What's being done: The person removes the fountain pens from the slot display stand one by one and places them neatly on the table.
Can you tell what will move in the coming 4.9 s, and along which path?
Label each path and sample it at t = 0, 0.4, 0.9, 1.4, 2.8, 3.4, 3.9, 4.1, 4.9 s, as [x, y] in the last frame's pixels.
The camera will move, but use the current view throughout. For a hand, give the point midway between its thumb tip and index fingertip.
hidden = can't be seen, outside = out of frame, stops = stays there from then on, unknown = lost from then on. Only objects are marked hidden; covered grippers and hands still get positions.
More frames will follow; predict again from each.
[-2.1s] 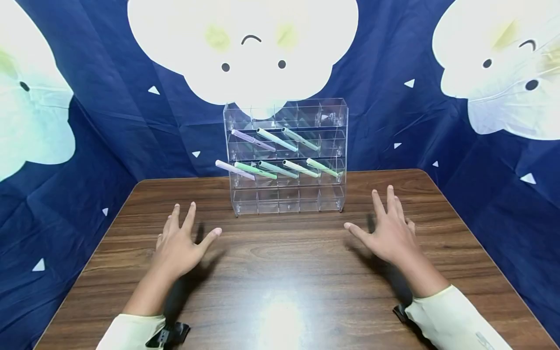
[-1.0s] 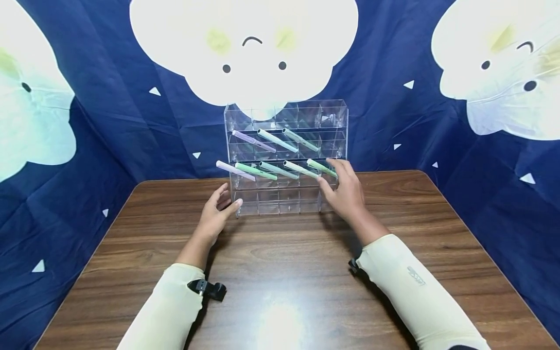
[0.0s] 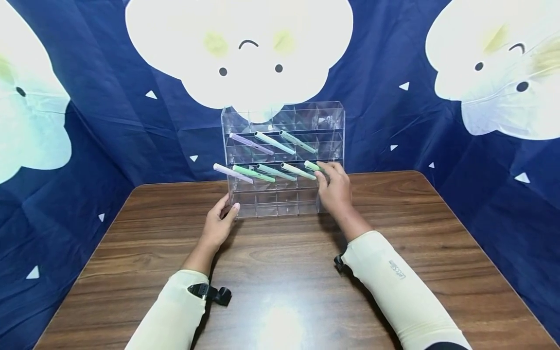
pale green fountain pen: [318, 169] [319, 170] [317, 167] [322, 161] [277, 213] [260, 239] [252, 252] [252, 255] [249, 262]
right hand: [309, 166] [308, 167] [309, 165] [314, 156] [268, 196] [248, 223] [241, 236] [240, 239] [236, 248]

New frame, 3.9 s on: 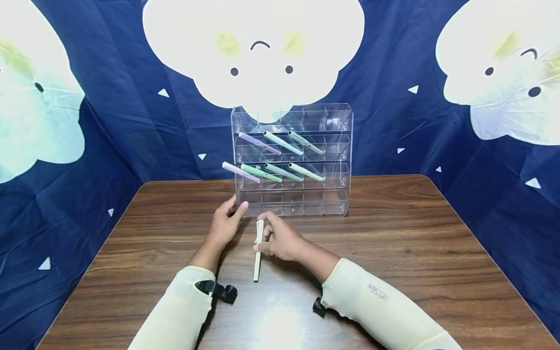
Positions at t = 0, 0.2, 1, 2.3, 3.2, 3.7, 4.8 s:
right hand: [248, 234] [246, 237] [242, 246] [257, 229] [294, 177] [294, 170] [290, 171]

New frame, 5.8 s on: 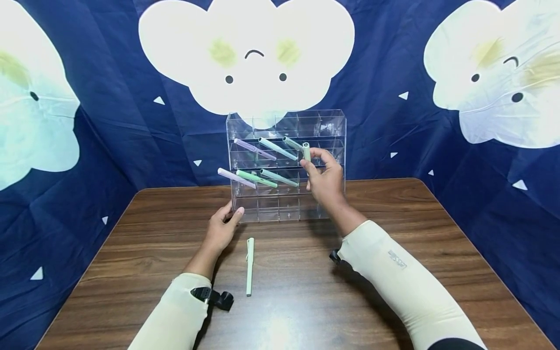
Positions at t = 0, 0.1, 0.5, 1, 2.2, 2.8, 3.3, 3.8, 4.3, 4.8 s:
cream white fountain pen: [307, 157] [307, 158] [296, 174] [284, 208] [269, 250] [265, 258] [262, 265] stops
right hand: [296, 157] [296, 156] [286, 173] [276, 189] [258, 235] [254, 244] [250, 251] [248, 252] [250, 251] [250, 246]

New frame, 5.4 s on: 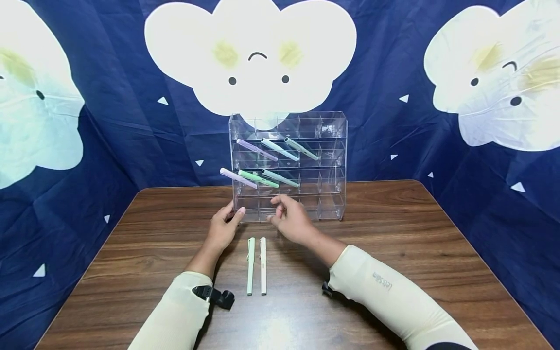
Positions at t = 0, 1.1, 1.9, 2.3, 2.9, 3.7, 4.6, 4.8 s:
teal blue fountain pen: [281, 178] [281, 178] [279, 177] [280, 173] [282, 164] [294, 154] [290, 200] [285, 212]
right hand: [261, 211] [268, 177] [264, 177] [269, 173] [270, 164] [283, 149] [282, 181] [275, 195]

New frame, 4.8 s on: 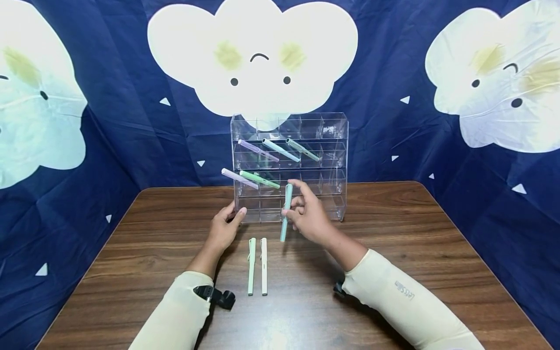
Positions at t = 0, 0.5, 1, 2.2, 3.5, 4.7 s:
teal blue fountain pen: [286, 213] [279, 240] [279, 254] [273, 264] stops
right hand: [277, 196] [270, 224] [270, 239] [262, 250] [261, 234] [249, 177]

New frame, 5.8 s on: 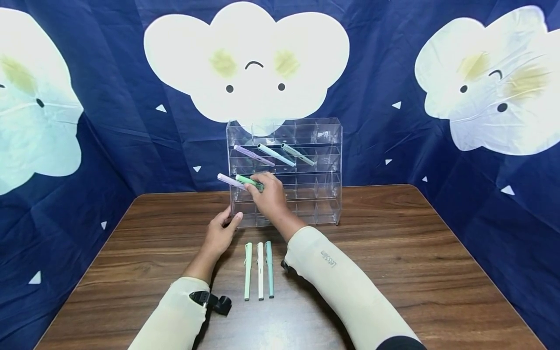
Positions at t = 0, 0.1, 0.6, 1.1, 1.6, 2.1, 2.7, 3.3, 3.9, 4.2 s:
bright green fountain pen: [252, 183] [252, 183] [254, 176] [250, 169] [254, 167] [271, 188] [279, 219] [283, 238] [281, 261] [279, 264]
right hand: [239, 181] [239, 181] [243, 175] [240, 165] [244, 168] [263, 179] [267, 204] [272, 224] [270, 246] [269, 250]

